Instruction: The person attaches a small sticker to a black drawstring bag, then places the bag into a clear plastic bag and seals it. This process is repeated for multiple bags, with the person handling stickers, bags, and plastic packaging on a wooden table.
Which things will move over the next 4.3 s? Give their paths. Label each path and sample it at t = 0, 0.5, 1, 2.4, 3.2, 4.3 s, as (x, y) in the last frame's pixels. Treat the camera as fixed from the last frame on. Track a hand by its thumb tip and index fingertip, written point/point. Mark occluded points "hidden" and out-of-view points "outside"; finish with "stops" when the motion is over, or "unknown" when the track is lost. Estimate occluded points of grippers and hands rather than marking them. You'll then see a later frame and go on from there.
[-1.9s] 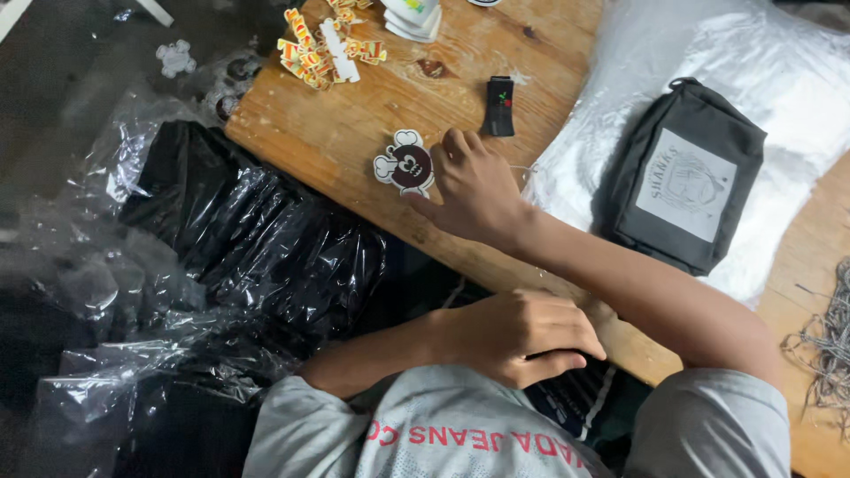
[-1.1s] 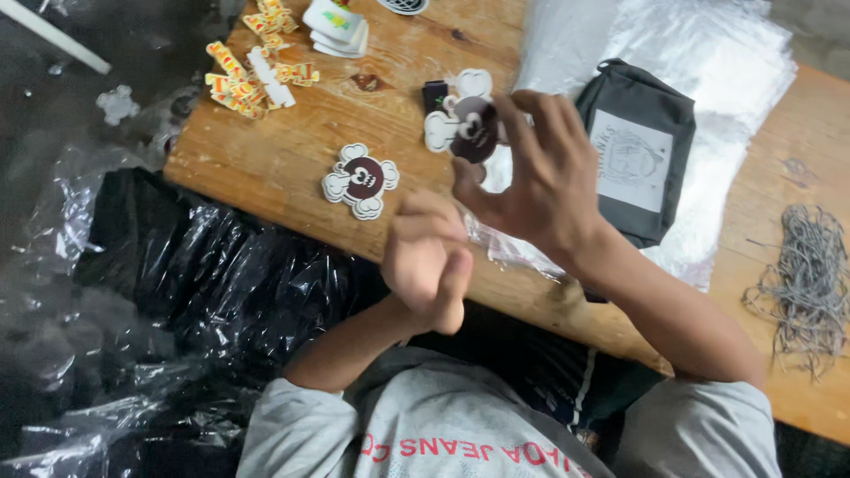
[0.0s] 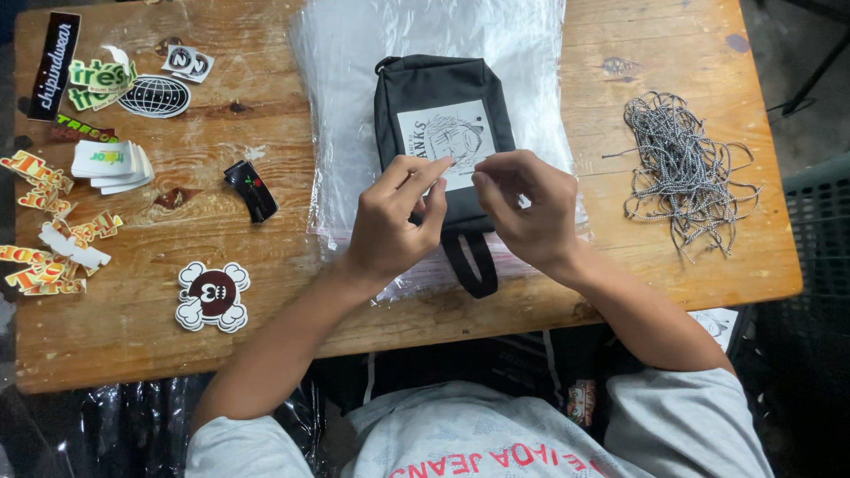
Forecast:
skull and crossbones tag: hidden hidden (448, 181) (496, 198) (484, 211) (481, 217)
left hand: (439, 180)/(453, 166) (449, 191)/(460, 175) (438, 180)/(461, 160) (448, 213)/(462, 210) (433, 209)/(433, 228) (457, 187)/(457, 171)
right hand: (480, 170)/(477, 167) (477, 180)/(480, 181) (476, 180)/(459, 173) (491, 227)/(494, 223) (477, 215)/(474, 201) (471, 175)/(471, 167)

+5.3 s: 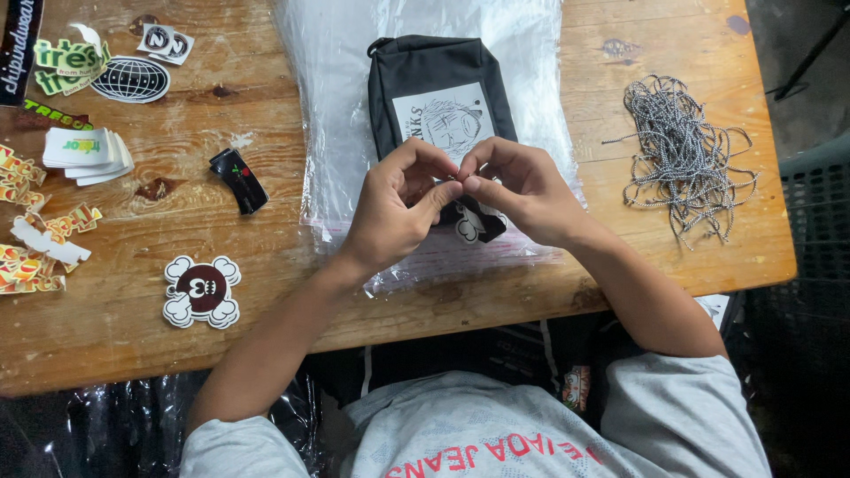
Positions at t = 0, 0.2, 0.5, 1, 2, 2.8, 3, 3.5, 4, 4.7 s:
left hand: (462, 182)/(457, 171) (463, 186)/(461, 171) (454, 180)/(460, 168) (456, 188)/(458, 191) (461, 187)/(469, 193) (460, 195)/(461, 198) (458, 189)/(459, 195) (464, 194)/(469, 197) (456, 191)/(463, 201) (463, 200)/(465, 210)
right hand: (464, 187)/(461, 180) (473, 183)/(466, 186) (466, 181)/(465, 179) (466, 182)/(464, 184) (476, 179)/(470, 189) (473, 190)/(464, 199) (475, 185)/(467, 191) (481, 182)/(471, 189) (470, 189)/(462, 192) (470, 194)/(468, 196)

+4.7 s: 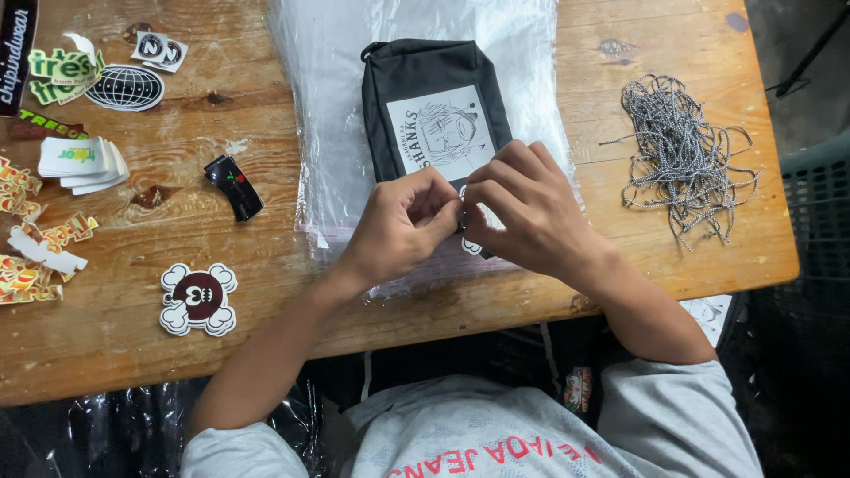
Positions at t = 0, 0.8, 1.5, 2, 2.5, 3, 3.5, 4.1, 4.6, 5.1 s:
skull and crossbones tag: (485, 223) (481, 216) (496, 223) (485, 213) (469, 209) (453, 180) (440, 168) (455, 142) (435, 167) (439, 168)
short gray string: hidden (462, 203) (439, 218) (444, 220) (448, 223) (451, 225) (452, 219) (452, 207) (446, 208) (446, 211)
left hand: (458, 205)/(460, 216) (454, 199)/(458, 205) (429, 172)/(437, 200) (459, 227)/(445, 207) (455, 215)/(438, 191) (433, 202)/(419, 196) (424, 188)/(406, 184) (437, 172)/(407, 159) (415, 170)/(401, 163) (411, 157)/(355, 121)
right hand: (465, 199)/(463, 202) (478, 197)/(469, 194) (490, 213)/(479, 200) (482, 205)/(465, 164) (460, 170)/(449, 174) (461, 248)/(481, 246) (467, 261)/(473, 268) (461, 175)/(471, 163) (457, 172)/(449, 158) (494, 191)/(516, 173)

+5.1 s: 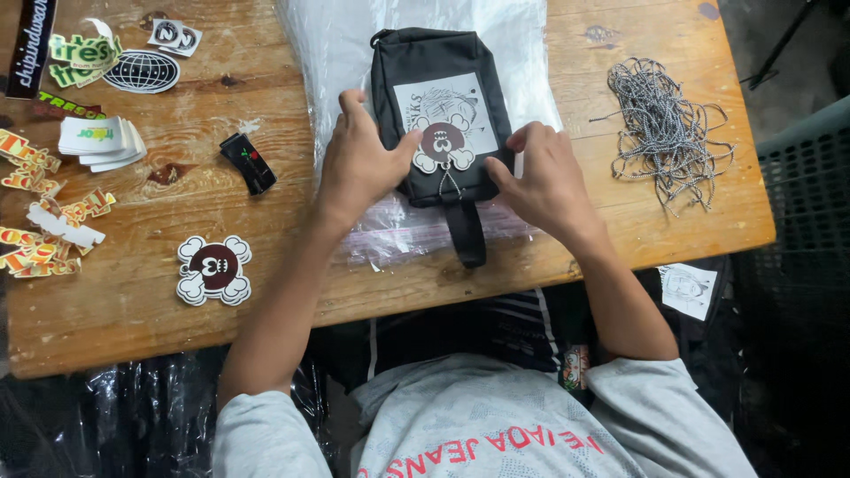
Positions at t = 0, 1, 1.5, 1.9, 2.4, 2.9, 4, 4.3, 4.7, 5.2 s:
black pouch with white printed label: (442, 117) (576, 224) (565, 268) (564, 215) (489, 131) (467, 89) (475, 73) (476, 69) (468, 70) (464, 78)
skull and crossbones tag: (442, 142) (579, 244) (592, 294) (562, 235) (487, 142) (452, 109) (466, 79) (463, 85) (455, 85) (456, 100)
clear plastic bag: (432, 126) (423, 120) (436, 114) (438, 105) (446, 104) (440, 94) (438, 103) stops
short gray string: (449, 185) (608, 282) (637, 335) (593, 283) (500, 192) hidden (472, 122) (475, 122) (461, 120) (472, 144)
left hand: (416, 131)/(363, 98) (404, 195)/(400, 176) (442, 154)/(433, 164) (485, 170)/(475, 175) (502, 178)/(488, 188) (477, 163)/(483, 176) (417, 230)/(425, 182) (396, 222)/(382, 199) (358, 224)/(356, 225) (411, 209)/(394, 184)
right hand: (493, 164)/(513, 147) (613, 243)/(618, 240) (648, 297)/(639, 278) (606, 246)/(604, 236) (521, 182)/(516, 151) (485, 149)/(477, 131) (491, 123)/(495, 127) (485, 124)/(500, 132) (477, 157)/(495, 133) (540, 206)/(548, 185)

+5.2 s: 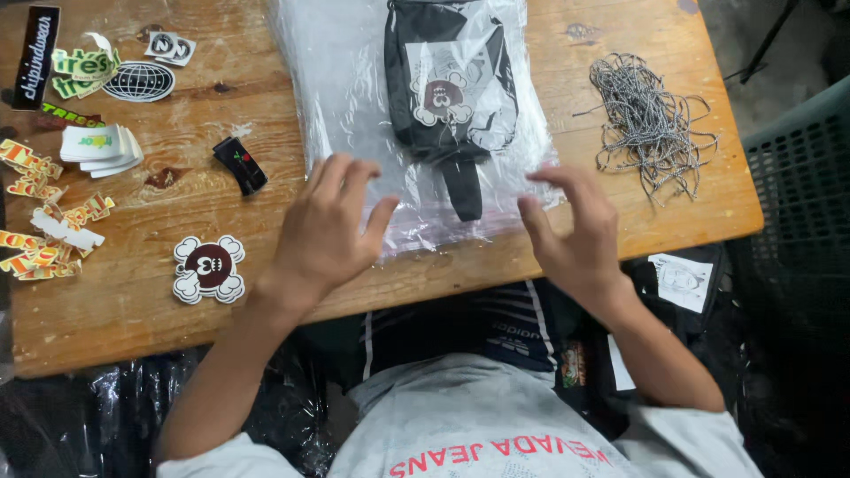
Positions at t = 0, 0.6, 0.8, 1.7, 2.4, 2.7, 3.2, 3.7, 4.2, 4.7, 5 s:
small black rectangular sticker: (240, 166) (240, 166) (240, 166) (240, 166) (240, 166) (240, 166) (240, 166) (244, 166) (522, 154) (438, 78) (447, 53)
left hand: (395, 202)/(378, 177) (479, 214)/(465, 131) (582, 312)/(592, 277) (691, 328)/(696, 320) (528, 324)/(539, 306) (276, 282)/(279, 266) (212, 276)/(224, 261) (421, 229)/(430, 230) (424, 215)/(425, 193) (437, 142)/(454, 144) (421, 153)/(437, 145)
right hand: (521, 195)/(528, 174) (585, 162)/(601, 114) (742, 229)/(746, 210) (754, 278)/(763, 271) (651, 203)/(653, 202) (326, 201)/(321, 189) (255, 185)/(257, 188) (265, 194)/(271, 187) (549, 170)/(539, 157) (429, 156)/(428, 112) (406, 150)/(451, 65)

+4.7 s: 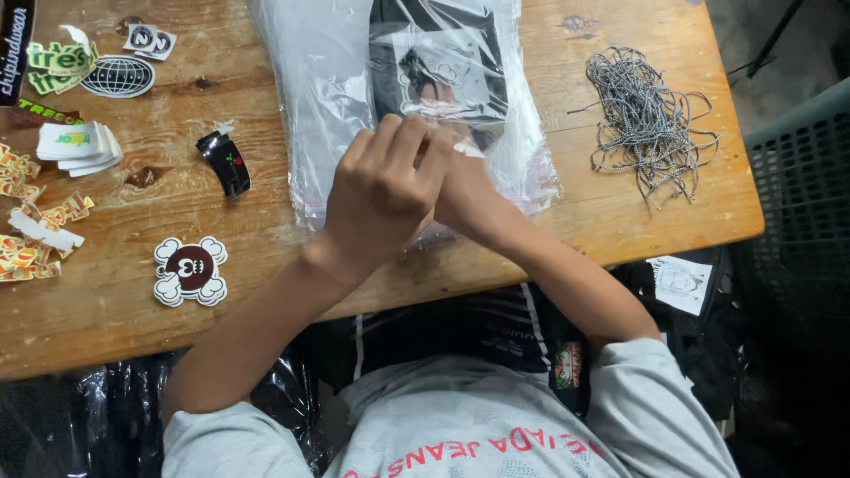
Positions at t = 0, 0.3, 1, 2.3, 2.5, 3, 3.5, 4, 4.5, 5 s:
black pouch with white printed label: (437, 69) (437, 69) (437, 69) (444, 88) (442, 86) (425, 54) (253, 409) (213, 430) (266, 310) (188, 400)
skull and crossbones tag: (426, 91) (426, 91) (426, 91) (430, 114) (428, 112) hidden hidden hidden hidden hidden
clear plastic bag: (401, 100) (405, 96) (408, 106) (407, 107) (409, 107) (380, 75) (217, 417) (175, 453) (236, 308) (160, 408)
small black rectangular sticker: (422, 73) (434, 45) (441, 51) (446, 74) (445, 73) hidden hidden hidden hidden hidden
left hand: (416, 142)/(434, 145) (402, 153)/(418, 145) (331, 239)/(353, 197) (312, 134)/(290, 98) (396, 195)/(415, 153) (354, 151)/(378, 91) (229, 441)/(212, 435) (241, 439)/outside (318, 334)/(281, 321) (273, 385)/(228, 399)
right hand: (414, 154)/(412, 108) (394, 146)/(438, 58) (547, 215)/(534, 201) (527, 112)/(530, 119) (513, 107)/(518, 115) (479, 98)/(463, 67) (328, 364)/(315, 339) (230, 364)/(223, 344) (306, 286)/(307, 258) (229, 366)/(204, 343)

